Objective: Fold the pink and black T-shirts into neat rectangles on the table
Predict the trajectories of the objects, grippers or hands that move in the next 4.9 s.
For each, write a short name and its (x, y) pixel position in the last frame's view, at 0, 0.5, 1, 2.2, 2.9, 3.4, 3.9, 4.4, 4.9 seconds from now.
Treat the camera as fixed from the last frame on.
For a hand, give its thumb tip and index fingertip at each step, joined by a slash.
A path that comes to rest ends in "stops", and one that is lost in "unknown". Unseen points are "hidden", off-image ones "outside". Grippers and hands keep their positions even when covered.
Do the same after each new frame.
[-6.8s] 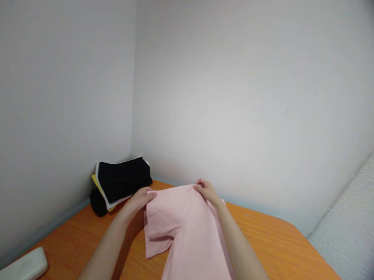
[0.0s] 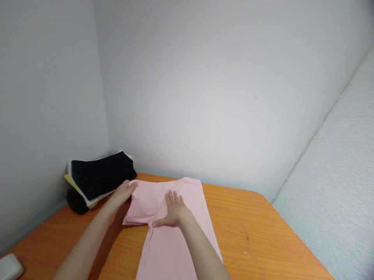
pink T-shirt: (175, 232) (182, 226) (175, 238) (181, 230) (179, 226) (172, 241) (172, 276) outside outside

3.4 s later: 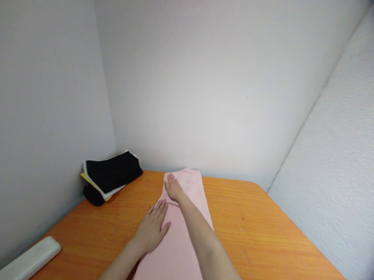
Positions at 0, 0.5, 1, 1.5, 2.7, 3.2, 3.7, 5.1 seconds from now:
pink T-shirt: (178, 224) (180, 250) (180, 261) outside outside outside outside (186, 259)
left hand: (169, 223)/(168, 206) (170, 223)/(168, 205) (169, 223)/(170, 208) outside outside unknown
right hand: (165, 183)/(169, 176) (191, 206)/(196, 192) outside outside outside unknown

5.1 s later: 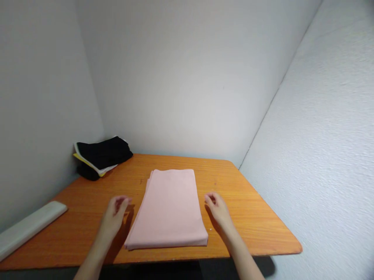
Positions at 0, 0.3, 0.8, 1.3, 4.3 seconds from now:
pink T-shirt: (169, 207) (170, 207) (170, 207) (170, 212) (229, 199)
left hand: (130, 198)/(127, 198) (128, 242)/(124, 246) (132, 239)/(127, 241) (126, 248)/(122, 251) (210, 161)/(205, 161)
right hand: (204, 195)/(204, 199) (210, 234)/(208, 242) (203, 235)/(204, 243) (207, 243)/(211, 252) (278, 207)/(271, 209)

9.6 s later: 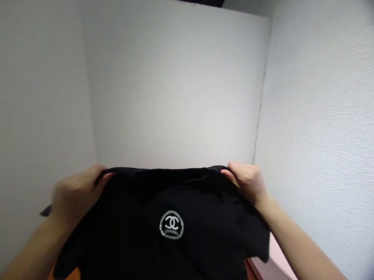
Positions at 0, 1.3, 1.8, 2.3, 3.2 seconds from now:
black T-shirt with logo: (164, 237) (171, 250) (171, 249) (172, 248) (172, 266)

